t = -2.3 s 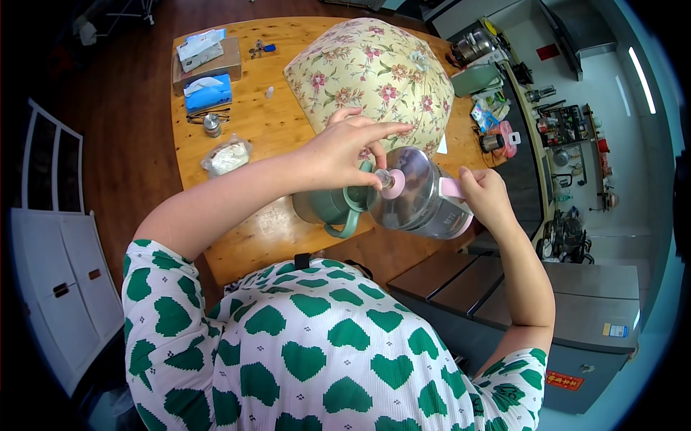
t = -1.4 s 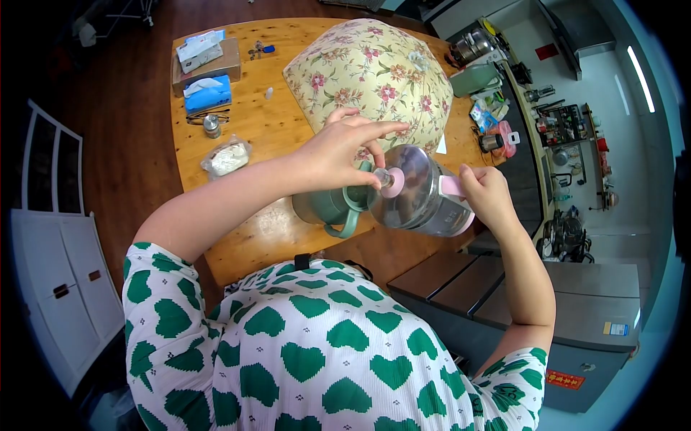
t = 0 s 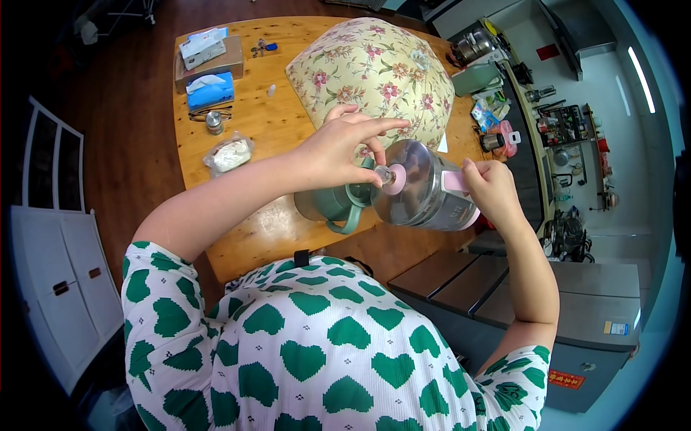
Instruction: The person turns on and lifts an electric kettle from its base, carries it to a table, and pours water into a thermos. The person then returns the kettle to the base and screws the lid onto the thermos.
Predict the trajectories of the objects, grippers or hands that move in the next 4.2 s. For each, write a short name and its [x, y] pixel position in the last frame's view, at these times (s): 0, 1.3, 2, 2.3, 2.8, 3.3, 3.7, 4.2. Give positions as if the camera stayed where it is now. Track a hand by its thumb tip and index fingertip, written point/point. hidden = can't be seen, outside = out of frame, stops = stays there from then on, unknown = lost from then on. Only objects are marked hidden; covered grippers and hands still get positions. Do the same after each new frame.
glass kettle with pink handle: [438, 195] [440, 192] [443, 188] [442, 183] [437, 182] [429, 187] [438, 182] [440, 181]
steel kettle lid with knob: [402, 182] [400, 182] [402, 186] [402, 184] [412, 175] [421, 173] [416, 173] [403, 180]
left hand: [377, 183]/[409, 123] [373, 185]/[402, 125] [376, 193]/[399, 132] [377, 190]/[399, 127] [394, 182]/[397, 153] [413, 174]/[413, 156] [400, 180]/[401, 162] [377, 193]/[371, 174]
right hand: [464, 160]/[466, 185] [463, 156]/[468, 181] [461, 155]/[466, 173] [462, 151]/[466, 167] [464, 149]/[460, 170] [465, 156]/[455, 176] [466, 150]/[461, 171] [458, 147]/[460, 164]

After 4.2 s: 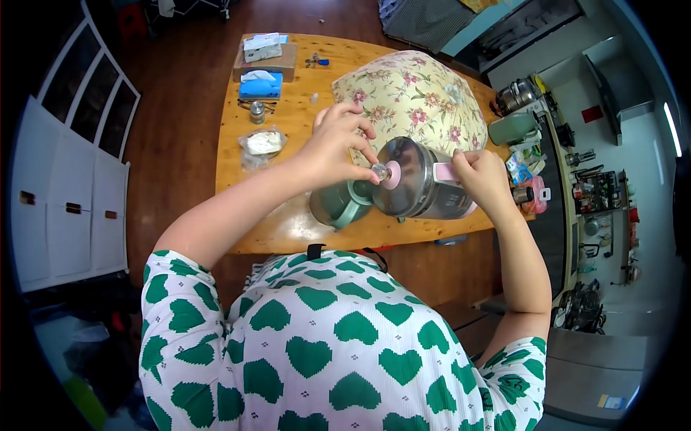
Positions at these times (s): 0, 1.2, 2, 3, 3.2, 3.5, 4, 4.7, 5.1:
glass kettle with pink handle: [436, 186] [423, 177] [420, 178] [429, 245] [434, 293] [416, 390] outside outside outside
steel kettle lid with knob: [397, 176] [375, 174] [371, 176] [445, 220] [460, 285] [443, 400] outside outside outside
left hand: [370, 183]/[368, 163] [356, 187]/[352, 168] [355, 189]/[351, 170] [436, 211]/[447, 197] [459, 277]/[472, 268] [448, 400]/[461, 398] outside outside outside
right hand: [456, 152]/[459, 174] [438, 145]/[447, 163] [437, 144]/[446, 160] [474, 243]/[455, 254] [470, 304]/[451, 309] [433, 406]/[421, 405] outside outside outside

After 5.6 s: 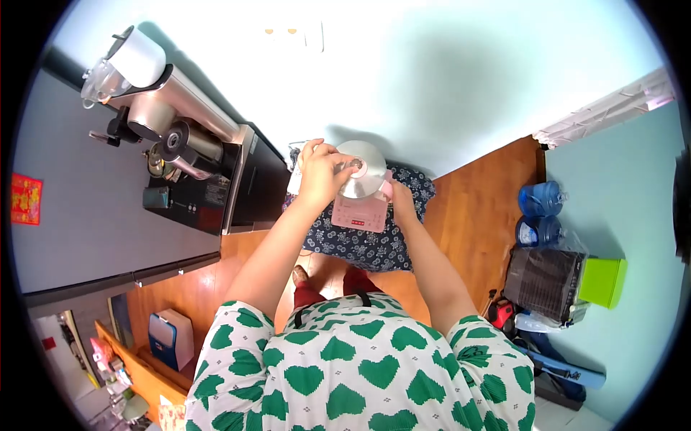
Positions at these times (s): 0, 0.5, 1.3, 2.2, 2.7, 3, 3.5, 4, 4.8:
glass kettle with pink handle: [365, 183] [371, 187] [377, 189] [370, 188] [392, 189] [399, 191] [399, 184] stops
steel kettle lid with knob: [358, 169] [376, 171] [380, 176] [372, 176] [397, 177] [405, 179] stops
pink kettle base: [361, 206] [361, 206] [361, 206] [361, 209] [377, 211] [382, 209] stops
white power strip: [296, 177] [296, 177] [296, 177] [296, 177] [296, 177] [296, 177] [296, 177] [298, 165] [310, 175]
left hand: [352, 172]/[350, 159] [365, 181]/[363, 168] [376, 180]/[374, 169] [335, 210]/[338, 200] [350, 210]/[354, 198] [357, 211]/[363, 196] [321, 199]/[315, 191] [288, 189]/[284, 176] [311, 215]/[302, 192]
right hand: [391, 181]/[381, 187] [402, 182]/[395, 197] [406, 182]/[398, 201] [381, 220]/[382, 206] [396, 226]/[401, 208] [403, 223]/[403, 216] [375, 244]/[378, 244] [317, 203]/[321, 200] [317, 183]/[327, 166]

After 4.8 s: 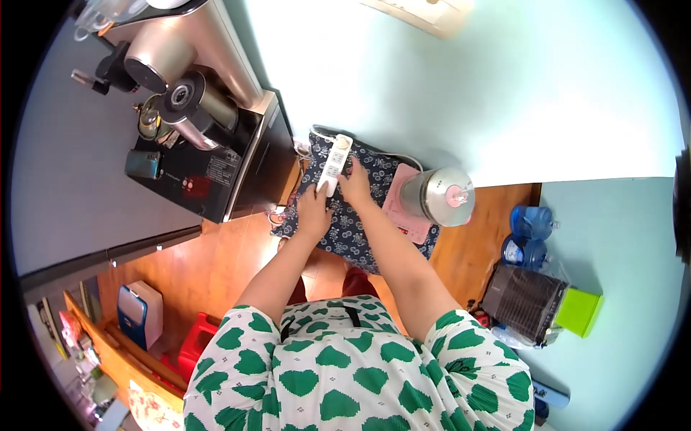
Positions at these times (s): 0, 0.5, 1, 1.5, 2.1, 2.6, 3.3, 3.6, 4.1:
steel kettle lid with knob: [450, 197] [450, 197] [464, 199] [443, 205] [347, 204] [349, 246] hidden hidden hidden
left hand: [330, 211]/[325, 184] [425, 224]/[428, 207] [467, 202]/[465, 194] [434, 186]/[426, 178] [335, 207]/[329, 210] [298, 296]/[291, 288] outside outside outside
right hand: [339, 175]/[354, 157] [478, 213]/[479, 201] [461, 221]/[465, 215] [454, 222]/[459, 207] [449, 255]/[452, 243] [358, 299]/[351, 294] outside outside [196, 422]/[184, 421]

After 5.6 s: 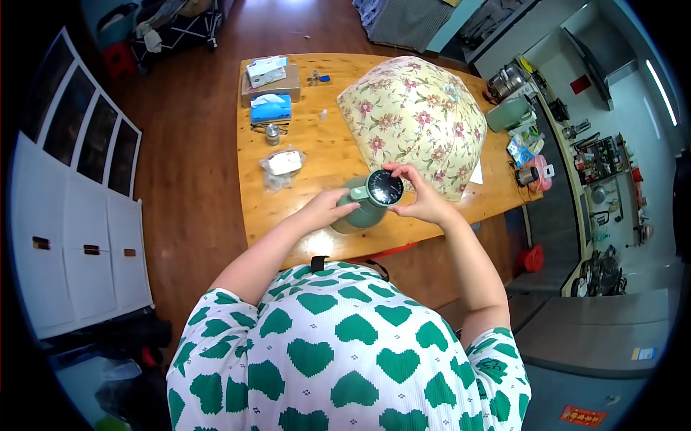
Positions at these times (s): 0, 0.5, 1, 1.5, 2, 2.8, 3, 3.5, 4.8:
right hand: [392, 208]/[392, 175] [394, 207]/[370, 175] [392, 199]/[360, 184] [380, 208]/[371, 166] [400, 205]/[367, 189] [397, 203]/[366, 194] [396, 209]/[366, 186] [370, 210]/[367, 173] [378, 208]/[373, 172]

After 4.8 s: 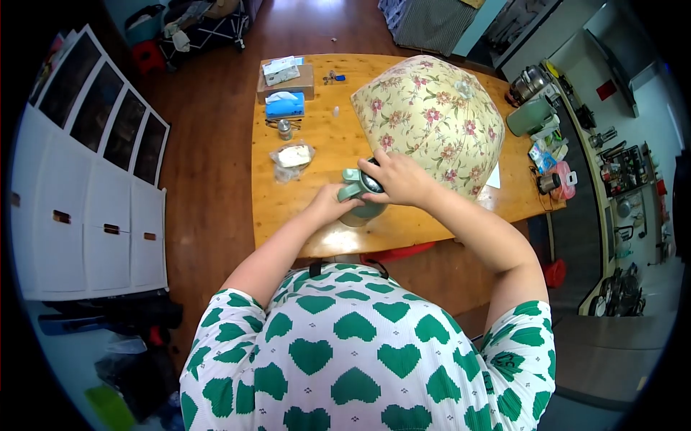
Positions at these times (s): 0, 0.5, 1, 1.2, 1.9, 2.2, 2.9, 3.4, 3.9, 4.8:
right hand: [368, 198]/[364, 162] [385, 187]/[358, 186] [360, 196]/[382, 153] [359, 196]/[379, 165] [373, 199]/[362, 162] [362, 191]/[375, 159] [368, 199]/[373, 157] [394, 181]/[358, 165] [384, 193]/[357, 163] [371, 168]/[366, 139]

